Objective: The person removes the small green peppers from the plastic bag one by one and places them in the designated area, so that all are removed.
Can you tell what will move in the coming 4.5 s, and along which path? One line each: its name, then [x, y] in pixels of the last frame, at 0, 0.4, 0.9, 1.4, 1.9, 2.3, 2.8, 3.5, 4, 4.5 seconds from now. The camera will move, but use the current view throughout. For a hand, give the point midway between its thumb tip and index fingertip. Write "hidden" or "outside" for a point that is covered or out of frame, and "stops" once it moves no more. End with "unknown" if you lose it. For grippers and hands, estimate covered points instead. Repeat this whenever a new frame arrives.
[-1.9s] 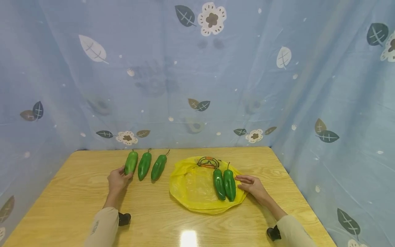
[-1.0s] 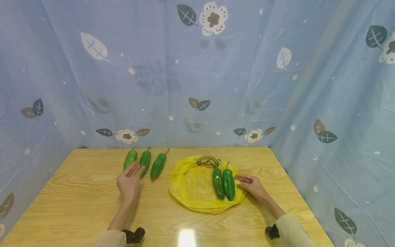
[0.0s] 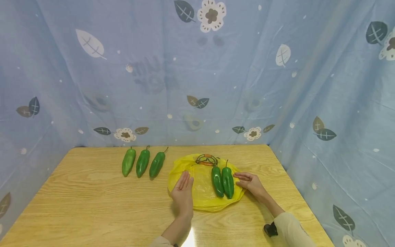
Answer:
small green pepper: [217, 181] [217, 181] [217, 179] [215, 180] [216, 179] [215, 179] [214, 182] [210, 184] [193, 178] [178, 181]
left hand: [189, 176] [209, 179] [219, 178] [215, 182] [216, 186] [216, 185] [215, 189] [209, 191] [192, 185] [176, 188]

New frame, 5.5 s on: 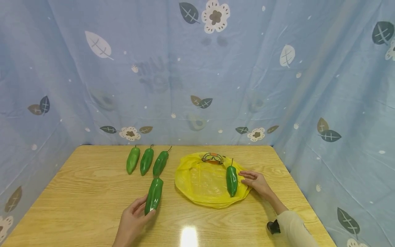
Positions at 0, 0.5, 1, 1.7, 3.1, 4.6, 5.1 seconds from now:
left hand: [152, 204] [147, 210] [148, 211] [147, 208] [186, 183] [225, 175] [235, 180]

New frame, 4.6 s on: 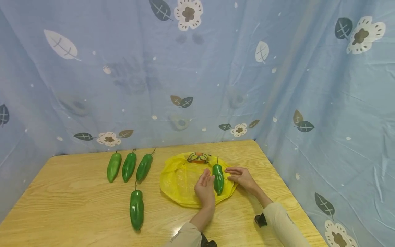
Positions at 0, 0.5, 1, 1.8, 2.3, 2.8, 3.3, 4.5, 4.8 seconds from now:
small green pepper: [218, 179] [219, 178] [219, 177] [220, 175] [218, 171] [216, 172] [210, 170] [191, 171] [184, 171]
left hand: [211, 173] [220, 177] [221, 181] [222, 179] [218, 176] [216, 177] [211, 175] [191, 177] [185, 176]

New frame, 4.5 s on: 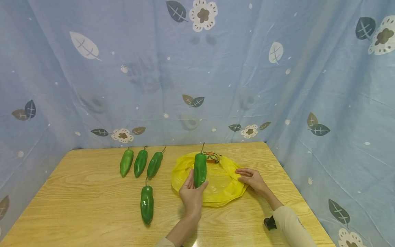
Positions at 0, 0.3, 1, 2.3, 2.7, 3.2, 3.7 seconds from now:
small green pepper: [200, 170] [194, 169] [174, 169] [127, 186] [124, 195] [127, 200] [129, 199]
left hand: [200, 175] [194, 175] [174, 174] [125, 190] [123, 202] [126, 205] [127, 205]

